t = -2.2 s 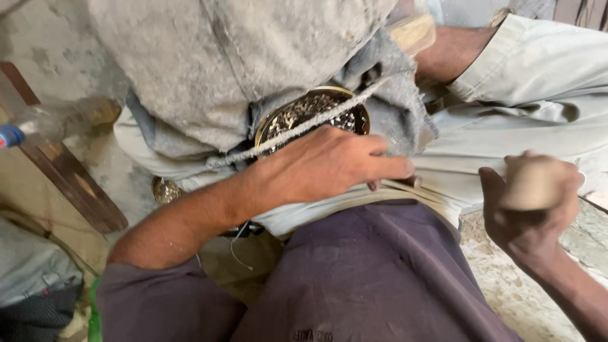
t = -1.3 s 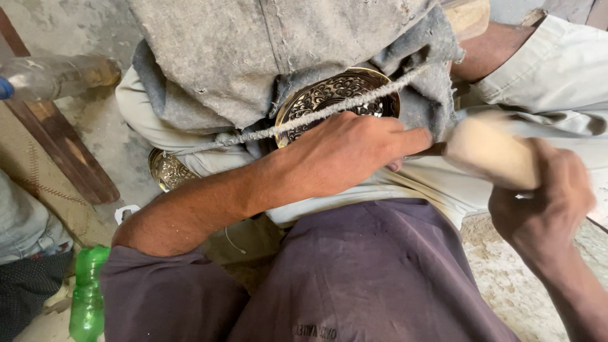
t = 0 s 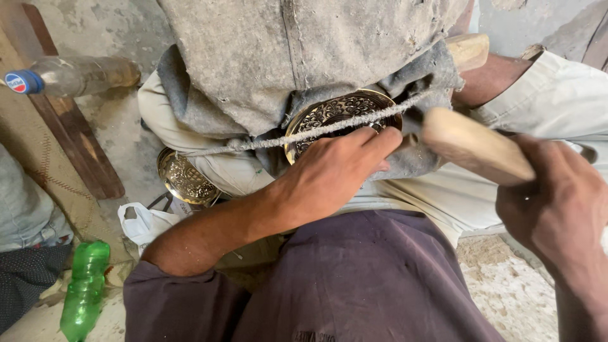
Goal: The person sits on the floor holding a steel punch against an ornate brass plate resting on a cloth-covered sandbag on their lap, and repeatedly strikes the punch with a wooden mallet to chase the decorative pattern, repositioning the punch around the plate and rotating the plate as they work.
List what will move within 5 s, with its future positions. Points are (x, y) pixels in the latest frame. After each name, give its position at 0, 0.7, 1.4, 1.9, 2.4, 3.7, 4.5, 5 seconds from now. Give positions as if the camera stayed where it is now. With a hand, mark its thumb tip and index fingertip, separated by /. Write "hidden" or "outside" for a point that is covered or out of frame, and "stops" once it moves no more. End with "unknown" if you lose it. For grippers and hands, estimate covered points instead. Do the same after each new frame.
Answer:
wooden mallet: (485, 149) (396, 47) (588, 127) outside (587, 115) (491, 78) (559, 132) (520, 169)
steel punch: (403, 142) (250, 153) (402, 104) (422, 110) (440, 132) (373, 115) (397, 137) (423, 159)
ornate brass plate: (342, 123) (331, 131) (325, 131) stops
left hand: (390, 162)/(391, 141) (273, 162)/(261, 143) (414, 127)/(412, 80) (423, 135)/(430, 97) (419, 137)/(442, 112) (395, 119)/(372, 95) (402, 155)/(411, 124) (408, 166)/(435, 142)
right hand: (519, 176)/(522, 144) (381, 102)/(416, 69) (504, 183)/(550, 145) (574, 162)/(599, 150) (561, 156)/(584, 138) (572, 81)/(559, 48) (589, 169)/(598, 117) (551, 201)/(578, 158)

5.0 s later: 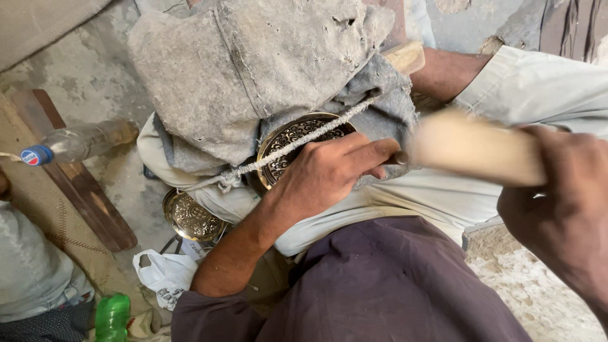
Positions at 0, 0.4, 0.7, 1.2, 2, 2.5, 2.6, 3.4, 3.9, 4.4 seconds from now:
wooden mallet: (489, 152) (479, 150) (532, 131) (482, 129) (447, 112) (496, 156) (495, 184) (526, 182) (468, 160) (471, 128)
steel punch: (393, 159) (388, 158) (391, 153) (381, 144) (353, 140) (391, 173) (392, 176) (394, 179) (382, 166) (367, 151)
left hand: (383, 167)/(399, 141) (383, 171)/(398, 141) (385, 171)/(397, 142) (373, 161)/(381, 138) (363, 156)/(348, 130) (364, 170)/(392, 161) (363, 176)/(396, 166) (367, 178)/(396, 173) (364, 182)/(374, 162) (359, 175)/(355, 157)
right hand: (528, 177)/(536, 132) (518, 163)/(527, 125) (513, 158)/(514, 119) (514, 145)/(507, 105) (500, 113)/(471, 77) (497, 180)/(516, 151) (494, 181)/(510, 155) (481, 182)/(497, 173) (473, 169)/(477, 157) (475, 165)/(469, 156)

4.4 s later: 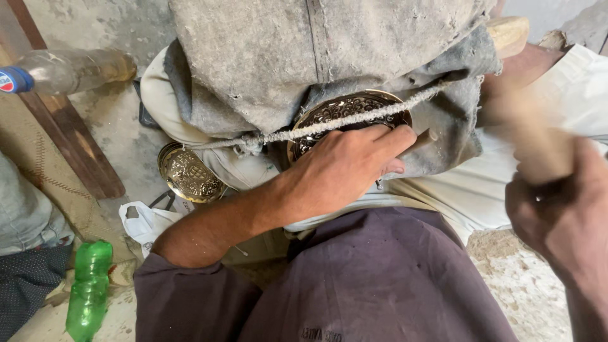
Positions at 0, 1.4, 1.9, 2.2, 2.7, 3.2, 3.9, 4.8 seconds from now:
wooden mallet: (534, 133) (555, 45) outside (592, 130) outside outside (567, 91) (577, 105)
steel punch: (420, 142) (292, 170) (433, 99) (463, 136) (482, 149) (471, 140) (431, 113) (423, 130)
left hand: (403, 167)/(403, 146) (315, 186)/(298, 167) (440, 126)/(430, 92) (438, 138)/(472, 125) (444, 146)/(486, 137) (437, 139)/(466, 126) (420, 140)/(420, 113) (424, 157)/(427, 121)
right hand: (525, 175)/(522, 164) (494, 119)/(527, 82) outside outside outside outside (602, 118)/outside outside

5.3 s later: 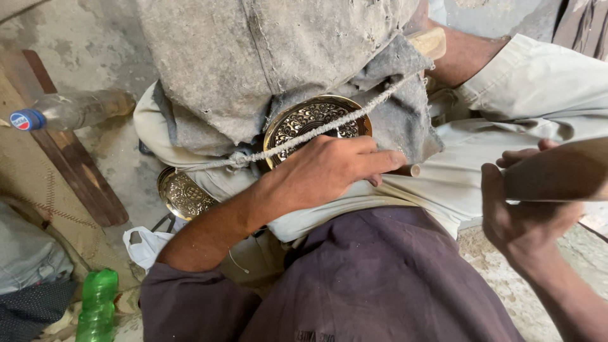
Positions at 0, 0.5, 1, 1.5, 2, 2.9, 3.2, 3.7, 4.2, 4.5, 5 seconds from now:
wooden mallet: (559, 173) (481, 182) (525, 154) (488, 146) (445, 140) (479, 126) (366, 103) (431, 84) (549, 132) (601, 97) (547, 117)
steel punch: (403, 170) (403, 178) (401, 164) (389, 146) (382, 139) (250, 155) (240, 158) (237, 175) (344, 127) (391, 108) (415, 127)
left hand: (373, 163)/(404, 158) (374, 168)/(409, 166) (367, 161)/(395, 154) (351, 155)/(379, 144) (355, 153)/(371, 142) (272, 157)/(258, 152) (250, 160)/(232, 145) (253, 177)/(236, 161) (361, 147)/(346, 112) (394, 137)/(395, 87) (394, 140)/(416, 121)
right hand: (488, 166)/(531, 147) (493, 169)/(503, 157) (477, 171)/(496, 153) (470, 167)/(485, 143) (481, 162)/(472, 130) (450, 165)/(469, 131) (366, 142)/(382, 112) (410, 131)/(434, 95) (495, 163)/(526, 130) (542, 168)/outside (547, 160)/(592, 109)

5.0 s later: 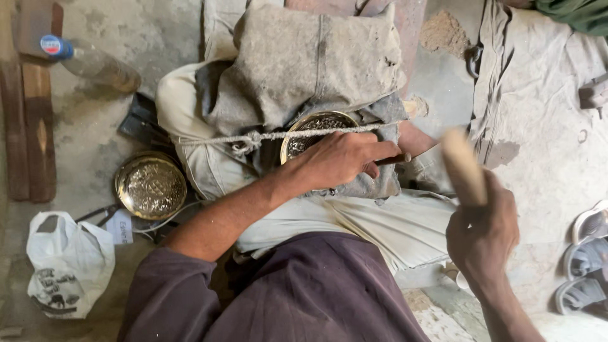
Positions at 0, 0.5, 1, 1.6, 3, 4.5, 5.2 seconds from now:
wooden mallet: (466, 173) (453, 154) (438, 128) (433, 142) (449, 158) (435, 220) (452, 224)
steel punch: (392, 159) (381, 143) (366, 136) (362, 145) (366, 158) (372, 198) (372, 194)
left hand: (376, 166)/(394, 154) (376, 160)/(383, 136) (368, 154)/(362, 133) (363, 166)/(360, 143) (357, 179)/(360, 155) (350, 182)/(379, 194) (352, 180)/(378, 187)
right hand: (465, 202)/(489, 171) (461, 186)/(464, 162) (466, 147)/(459, 120) (464, 156)/(465, 131) (450, 188)/(453, 163) (429, 224)/(443, 207) (421, 224)/(428, 216)

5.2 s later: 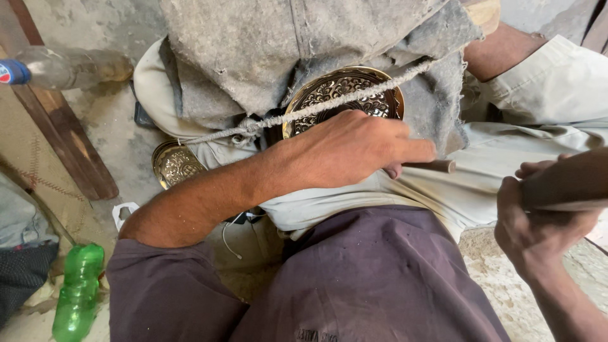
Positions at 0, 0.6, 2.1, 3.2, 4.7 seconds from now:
wooden mallet: (568, 183) (562, 127) (530, 200) (439, 12) outside
steel punch: (427, 165) (419, 137) (412, 175) (229, 117) (457, 132)
left hand: (395, 148)/(437, 153) (386, 140)/(409, 133) (385, 163)/(411, 167) (247, 129)/(225, 119) (432, 130)/(477, 111)
right hand: (511, 181)/(524, 174) (511, 165)/(532, 141) (491, 189)/(523, 176) (402, 72)/(446, 37) (607, 142)/outside

